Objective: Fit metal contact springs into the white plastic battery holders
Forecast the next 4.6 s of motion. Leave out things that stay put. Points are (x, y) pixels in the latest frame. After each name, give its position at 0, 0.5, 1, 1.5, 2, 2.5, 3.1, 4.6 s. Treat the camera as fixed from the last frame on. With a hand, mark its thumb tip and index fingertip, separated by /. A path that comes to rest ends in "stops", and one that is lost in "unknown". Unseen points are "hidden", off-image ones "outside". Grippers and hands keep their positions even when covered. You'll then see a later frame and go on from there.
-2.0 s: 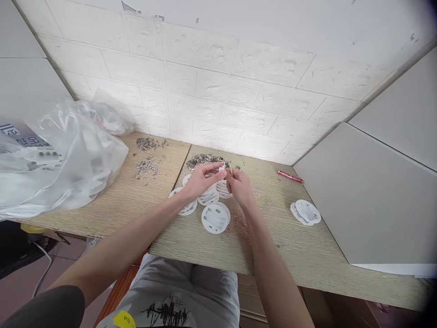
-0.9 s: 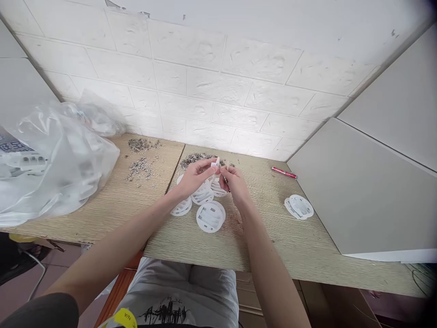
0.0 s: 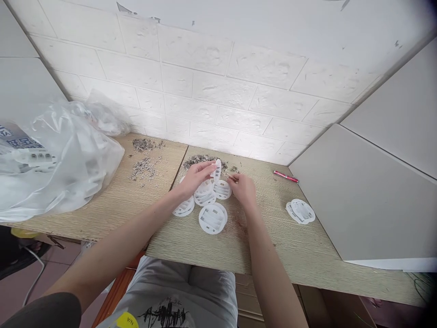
round white battery holder: (217, 171) (219, 173) (213, 177) (211, 176) (219, 172) (218, 181) (230, 217) (243, 210)
thin wooden stick: (230, 178) (233, 173) (229, 171) (227, 167) (233, 163) (237, 173) (260, 169) (260, 169)
left hand: (217, 166)/(220, 167) (221, 169)/(222, 163) (218, 171)/(217, 162) (221, 175)/(211, 164) (206, 166)/(207, 159) (220, 175)/(222, 174) (229, 209)/(231, 211) (247, 198)/(249, 200)
right hand: (229, 179)/(229, 186) (223, 169)/(222, 177) (219, 169)/(219, 176) (217, 170)/(217, 178) (223, 168)/(221, 172) (225, 171)/(223, 175) (250, 164)/(247, 169) (251, 165)/(247, 169)

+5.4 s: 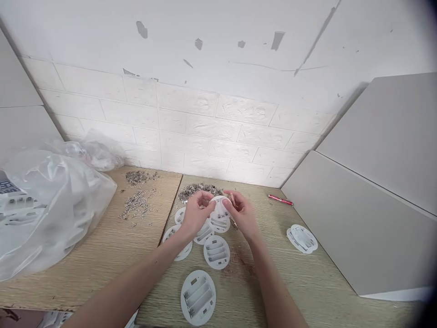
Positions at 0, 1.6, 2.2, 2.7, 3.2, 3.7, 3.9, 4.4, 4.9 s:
round white battery holder: (216, 251) (221, 258) (230, 241) (230, 238) (216, 209) (215, 202) (213, 201) (209, 201) (211, 204)
thin wooden stick: (233, 200) (331, 228) hidden hidden hidden hidden hidden (233, 199) (235, 200)
left hand: (217, 201)/(213, 201) (225, 252)/(230, 247) (234, 229)/(235, 224) (234, 226)/(235, 223) (220, 196)/(217, 199) (220, 203)/(219, 194) (216, 201)/(216, 192) (215, 205)/(212, 190) (217, 209)/(216, 195)
right hand: (224, 199)/(222, 194) (313, 223)/(314, 227) (202, 195)/(202, 191) (199, 193)/(205, 199) (206, 197)/(206, 200) (223, 202)/(219, 206) (221, 203)/(218, 203) (225, 198)/(224, 198) (225, 198)/(223, 196)

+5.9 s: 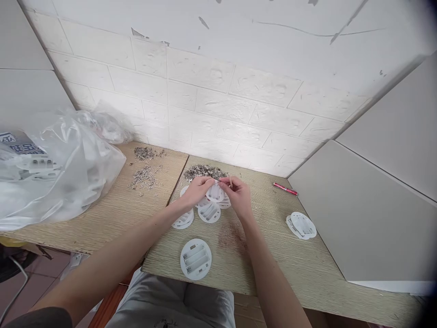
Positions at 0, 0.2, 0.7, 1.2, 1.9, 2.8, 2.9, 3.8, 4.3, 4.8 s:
round white battery holder: (216, 190) (217, 191) (212, 184) (211, 185) (211, 185) (210, 185) (211, 185) (213, 182) (214, 190) (214, 192)
left hand: (217, 180)/(214, 189) (222, 187)/(220, 181) (209, 179)/(215, 180) (210, 178)/(217, 178) (205, 179)/(214, 180) (205, 181)/(215, 180) (204, 181)/(215, 181) (217, 179)/(217, 175) (221, 186)/(218, 189) (220, 183)/(218, 187)
right hand: (219, 182)/(220, 181) (227, 179)/(228, 177) (220, 184)/(219, 181) (219, 185)/(219, 183) (217, 183)/(217, 185) (221, 182)/(221, 182) (224, 180)/(225, 180) (225, 178)/(225, 177) (222, 181)/(219, 184) (219, 184)/(219, 185)

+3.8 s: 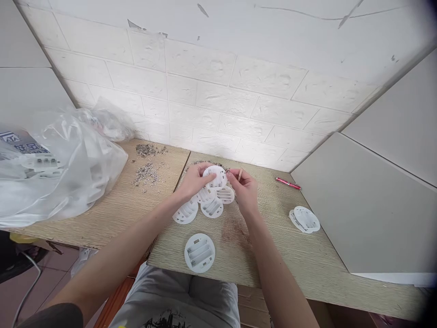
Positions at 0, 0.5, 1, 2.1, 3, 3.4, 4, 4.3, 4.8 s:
round white battery holder: (215, 178) (216, 186) (217, 188) (215, 189) (216, 171) (216, 172) (220, 177) (218, 173) (217, 173)
thin wooden stick: (240, 175) (231, 179) (232, 178) (232, 176) (240, 180) (242, 181) (237, 175) stops
left hand: (219, 175)/(219, 170) (223, 182)/(221, 184) (223, 178)/(220, 182) (219, 184)/(220, 183) (213, 160)/(217, 167) (214, 160)/(217, 170) (219, 170)/(222, 170) (216, 166)/(220, 169) (215, 164)/(219, 169)
right hand: (227, 173)/(228, 173) (224, 177)/(221, 179) (221, 180)/(221, 181) (221, 178)/(222, 177) (247, 165)/(233, 174) (245, 165)/(231, 181) (227, 173)/(227, 174) stops

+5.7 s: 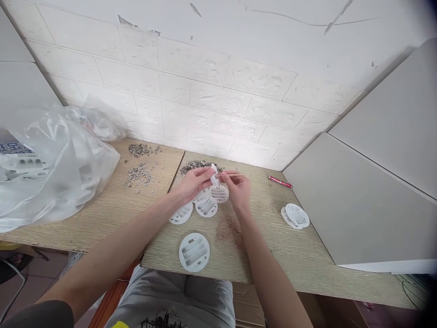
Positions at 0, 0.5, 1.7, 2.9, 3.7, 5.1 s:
round white battery holder: (214, 176) (215, 176) (217, 178) (227, 237) (226, 238) (209, 172)
thin wooden stick: (229, 175) (231, 175) (236, 182) hidden hidden (231, 169)
left hand: (215, 169)/(217, 171) (215, 169)/(218, 171) (217, 175)/(220, 171) (228, 225)/(220, 224) (227, 231)/(224, 229) (207, 167)/(213, 166)
right hand: (222, 172)/(220, 174) (223, 172)/(220, 173) (224, 174)/(224, 172) (232, 223)/(233, 229) (234, 230)/(232, 233) (220, 168)/(219, 169)

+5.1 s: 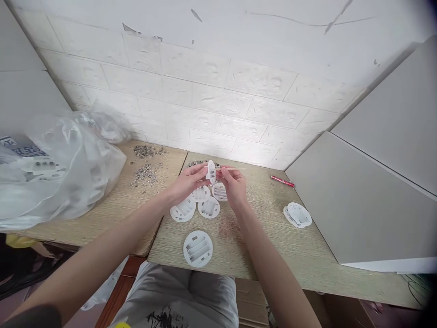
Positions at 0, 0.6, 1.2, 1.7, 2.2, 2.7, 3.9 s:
thin wooden stick: (232, 169) (224, 177) (225, 178) (226, 177) (227, 179) (227, 176) (227, 180)
left hand: (209, 168)/(215, 167) (204, 175)/(208, 169) (208, 178)/(210, 170) stops
right hand: (222, 169)/(221, 169) (218, 175)/(216, 174) (217, 176)/(214, 176) (222, 175)/(218, 175) (220, 176)/(216, 176) (220, 175)/(217, 175) (218, 177)/(213, 176)

